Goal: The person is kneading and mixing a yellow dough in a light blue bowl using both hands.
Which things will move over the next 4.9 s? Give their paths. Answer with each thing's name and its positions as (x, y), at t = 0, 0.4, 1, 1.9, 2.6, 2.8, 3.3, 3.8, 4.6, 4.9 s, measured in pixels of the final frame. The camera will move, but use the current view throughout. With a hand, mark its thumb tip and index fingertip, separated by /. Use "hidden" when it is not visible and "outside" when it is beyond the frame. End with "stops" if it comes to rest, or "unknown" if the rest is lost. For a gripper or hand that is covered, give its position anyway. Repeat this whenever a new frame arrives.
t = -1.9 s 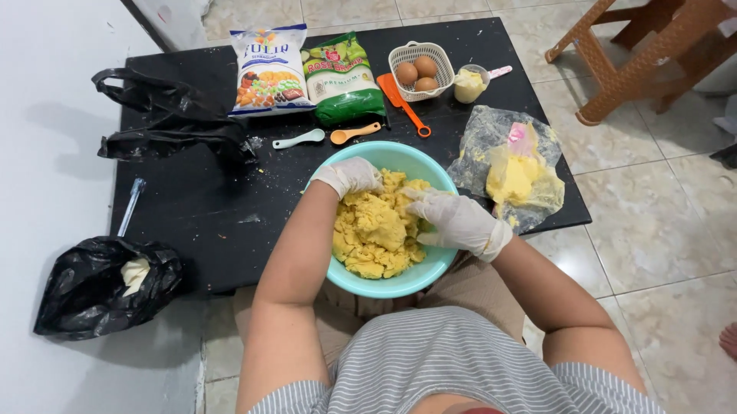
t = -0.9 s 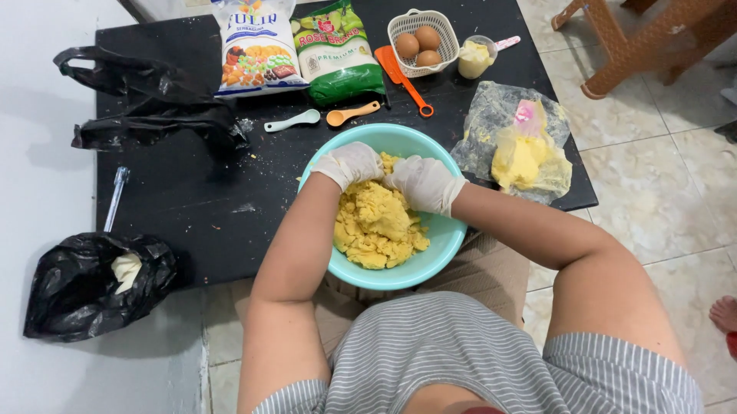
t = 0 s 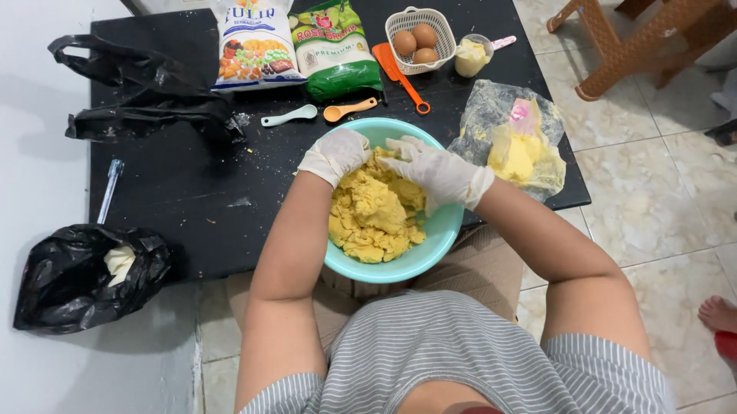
yellow dough: (374, 209) (375, 211) (373, 211) (369, 217) (365, 217) (365, 216) (367, 218) (364, 215) (365, 222) (367, 222)
left hand: (374, 139)/(369, 140) (376, 139)/(371, 140) (380, 137)/(375, 138) (407, 208)/(389, 187) (394, 191)/(384, 176) (396, 177)/(386, 161) (401, 186)/(392, 165) (394, 196)/(378, 166) (393, 182)/(386, 178) (404, 194)/(385, 173)
right hand: (432, 215)/(380, 159) (419, 203)/(366, 165) (389, 192)/(383, 168) (400, 229)/(403, 218) (396, 228)/(396, 214) (396, 228)/(396, 215) (395, 225)/(399, 210) (396, 229)/(400, 216) (396, 228)/(397, 213) (396, 226)/(396, 212)

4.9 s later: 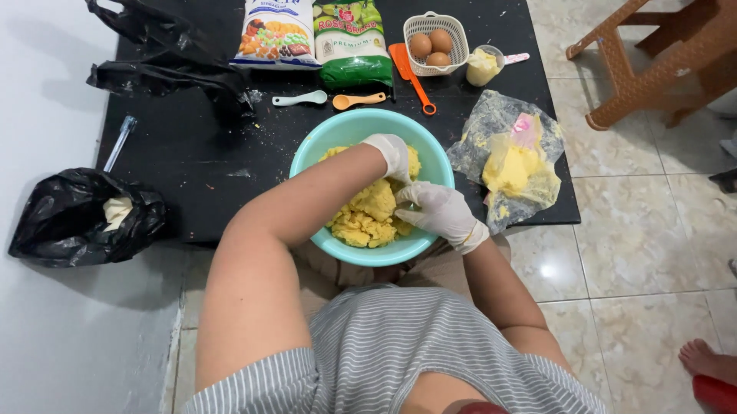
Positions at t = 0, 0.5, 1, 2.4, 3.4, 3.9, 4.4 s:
left hand: (407, 185)/(392, 164) (380, 140)/(375, 142) (375, 149)/(372, 155) (377, 153)/(374, 155) (373, 154)/(370, 165) (369, 152)/(365, 163) (374, 160)/(370, 166)
right hand: (395, 214)/(397, 201) (400, 187)/(385, 153) (413, 227)/(398, 178) (410, 206)/(395, 177) (415, 199)/(395, 170) (399, 167)/(386, 154) (420, 204)/(411, 175)

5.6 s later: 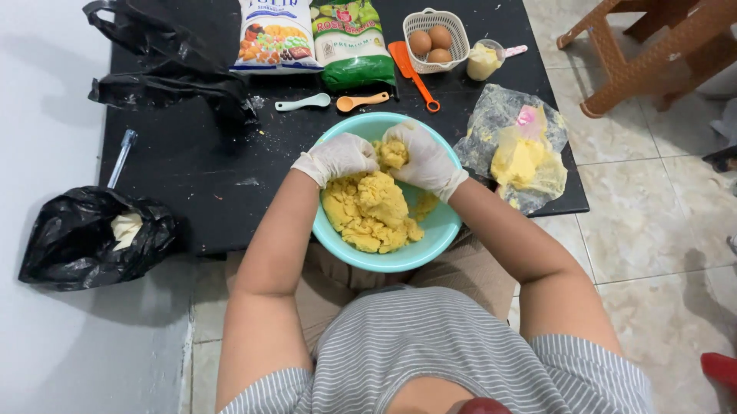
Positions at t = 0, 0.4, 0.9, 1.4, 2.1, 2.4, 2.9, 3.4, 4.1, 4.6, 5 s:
light blue bowl: (385, 192) (385, 192) (385, 192) (385, 192) (391, 201) (392, 197) (393, 200) stops
left hand: (378, 165)/(372, 168) (380, 170)/(374, 168) (385, 175)/(382, 176) (387, 159)/(381, 165) (335, 169)/(335, 137) (332, 183)/(337, 136) (329, 176)/(336, 135) (329, 175)/(335, 138) (347, 152)/(340, 137) (349, 150)/(343, 138) (352, 156)/(345, 139)
right hand: (388, 169)/(381, 145) (416, 221)/(415, 185) (406, 224)/(386, 183) (397, 193)/(398, 183) (420, 234)/(405, 176) (414, 219)/(402, 181) (409, 202)/(394, 182) (408, 199)/(395, 178) (395, 185)/(383, 171) (389, 181)/(392, 171) (389, 175)/(393, 167)

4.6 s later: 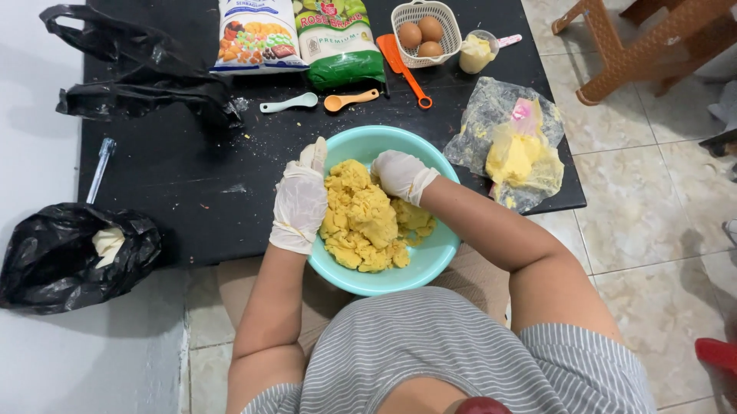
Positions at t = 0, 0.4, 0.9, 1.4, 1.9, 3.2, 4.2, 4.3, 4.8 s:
right hand: (376, 182)/(379, 172) (375, 177)/(380, 168) (386, 175)/(373, 161) (380, 177)/(374, 160) (412, 134)/(404, 158) (419, 120)/(408, 180) (395, 135)/(377, 140) (393, 139)/(374, 139) (435, 122)/(410, 168)

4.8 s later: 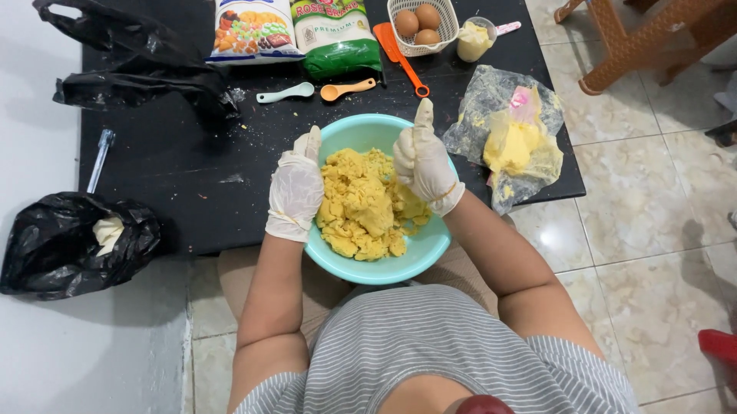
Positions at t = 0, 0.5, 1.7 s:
left hand: (321, 135)/(316, 127) (323, 144)/(316, 129) (309, 165)/(313, 127)
right hand: (434, 107)/(410, 155) (409, 105)/(386, 120) (426, 107)/(430, 156)

